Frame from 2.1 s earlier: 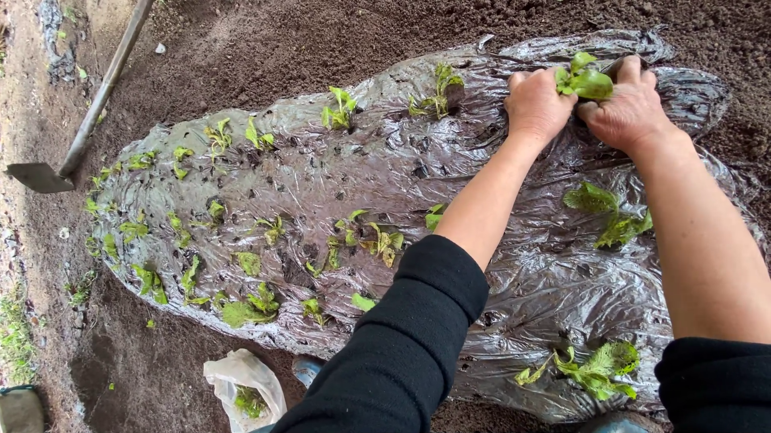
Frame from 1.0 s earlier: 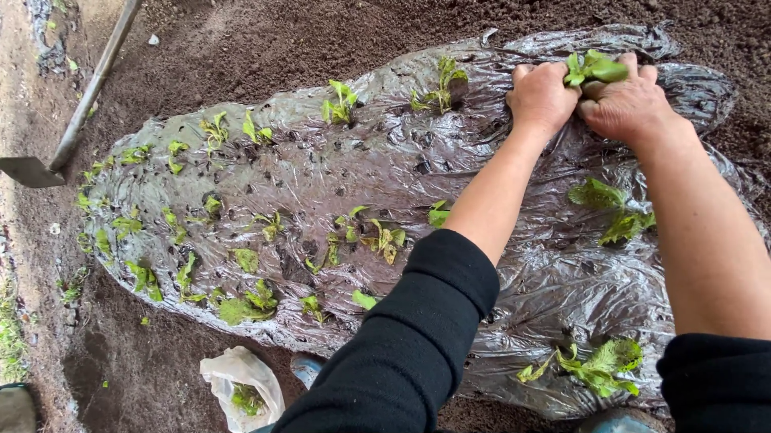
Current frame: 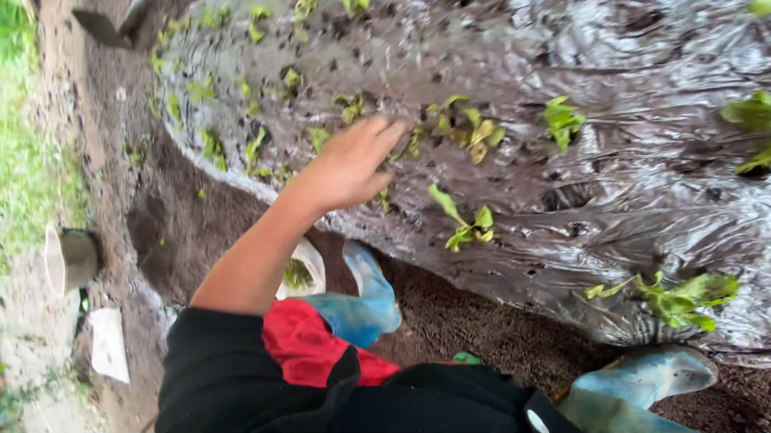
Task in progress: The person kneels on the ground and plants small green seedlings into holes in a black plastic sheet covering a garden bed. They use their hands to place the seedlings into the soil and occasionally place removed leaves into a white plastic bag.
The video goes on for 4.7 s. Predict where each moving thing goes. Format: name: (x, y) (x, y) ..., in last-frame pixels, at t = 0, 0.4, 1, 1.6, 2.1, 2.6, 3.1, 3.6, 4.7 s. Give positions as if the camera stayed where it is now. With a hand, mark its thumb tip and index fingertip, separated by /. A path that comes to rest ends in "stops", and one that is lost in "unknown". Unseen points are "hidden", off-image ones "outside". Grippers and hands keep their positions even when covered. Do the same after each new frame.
seedling with yellowish leaves: (479, 135) (479, 135) (467, 138) (448, 208) (624, 300) outside outside outside outside
left hand: (386, 174)/(406, 128) (318, 262)/(324, 218) (295, 283)/(297, 238) (395, 281)/(411, 281) (583, 321)/(604, 308) outside outside outside outside

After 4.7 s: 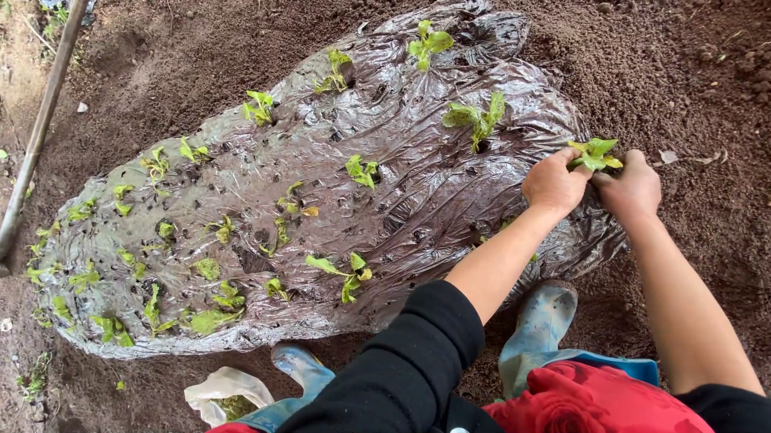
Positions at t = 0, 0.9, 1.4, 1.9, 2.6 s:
left hand: (588, 166)/(583, 155) (575, 182)/(586, 166) (574, 194)/(574, 192) (574, 196)/(584, 178) (570, 195)/(578, 182)
right hand: (596, 174)/(616, 166) (587, 178)/(609, 167) (596, 172)/(608, 166) (591, 183)/(596, 178) (597, 185)/(615, 145)

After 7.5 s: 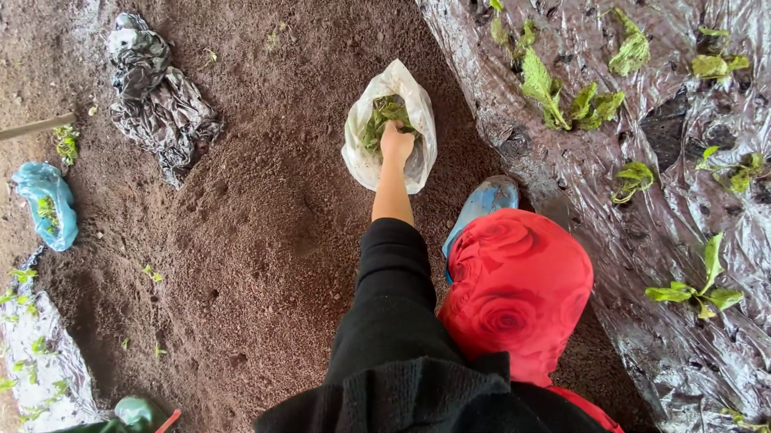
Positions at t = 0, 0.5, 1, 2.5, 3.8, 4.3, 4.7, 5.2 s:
seedling with long dark green leaves: (388, 117) (404, 132) outside outside outside outside outside outside
left hand: (409, 140)/(404, 129) (395, 138)/(399, 134) outside outside outside outside outside outside

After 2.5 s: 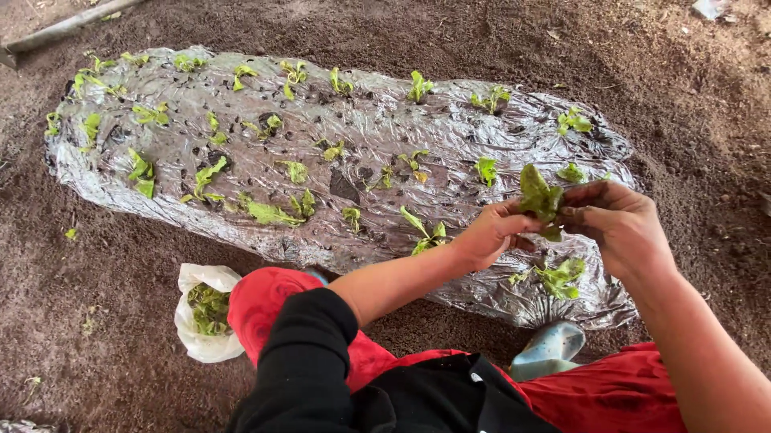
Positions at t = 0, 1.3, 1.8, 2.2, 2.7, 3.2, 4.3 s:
seedling with long dark green leaves: (541, 201) (552, 218) (587, 161) (633, 135) (645, 150) (656, 151) (648, 163)
left hand: (538, 226)/(545, 213) (550, 211)/(549, 205) (586, 154)/(586, 158) (640, 130)/(637, 126) (648, 147)/(643, 144) (651, 153)/(651, 153) (654, 152)/(648, 151)
right hand: (575, 214)/(575, 197) (571, 229)/(575, 205) (740, 161)/(750, 140) (711, 177)/(688, 159) (664, 180)/(646, 168) (672, 182)/(664, 171) (653, 184)/(646, 172)

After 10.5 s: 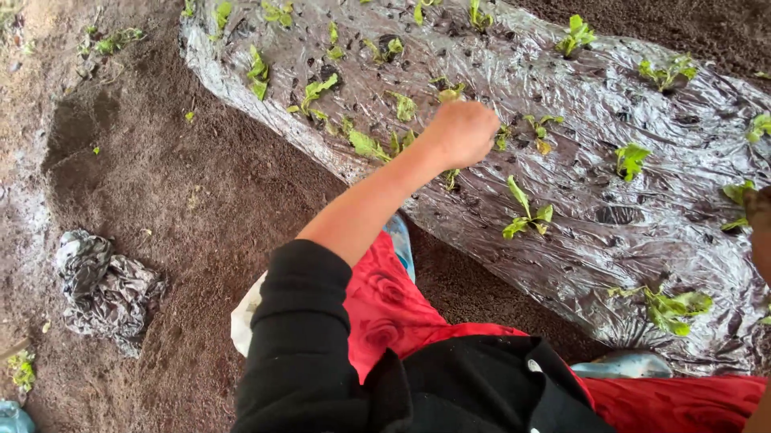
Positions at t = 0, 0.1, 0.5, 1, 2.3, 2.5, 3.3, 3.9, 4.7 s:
left hand: (478, 133)/(475, 141) (470, 129)/(480, 144) (487, 141)/(485, 146) (506, 148)/(494, 145) (270, 248)/(268, 242) (283, 293)/(281, 289) (279, 278)/(266, 279) (544, 227)/(546, 232) (554, 267)/(570, 256)

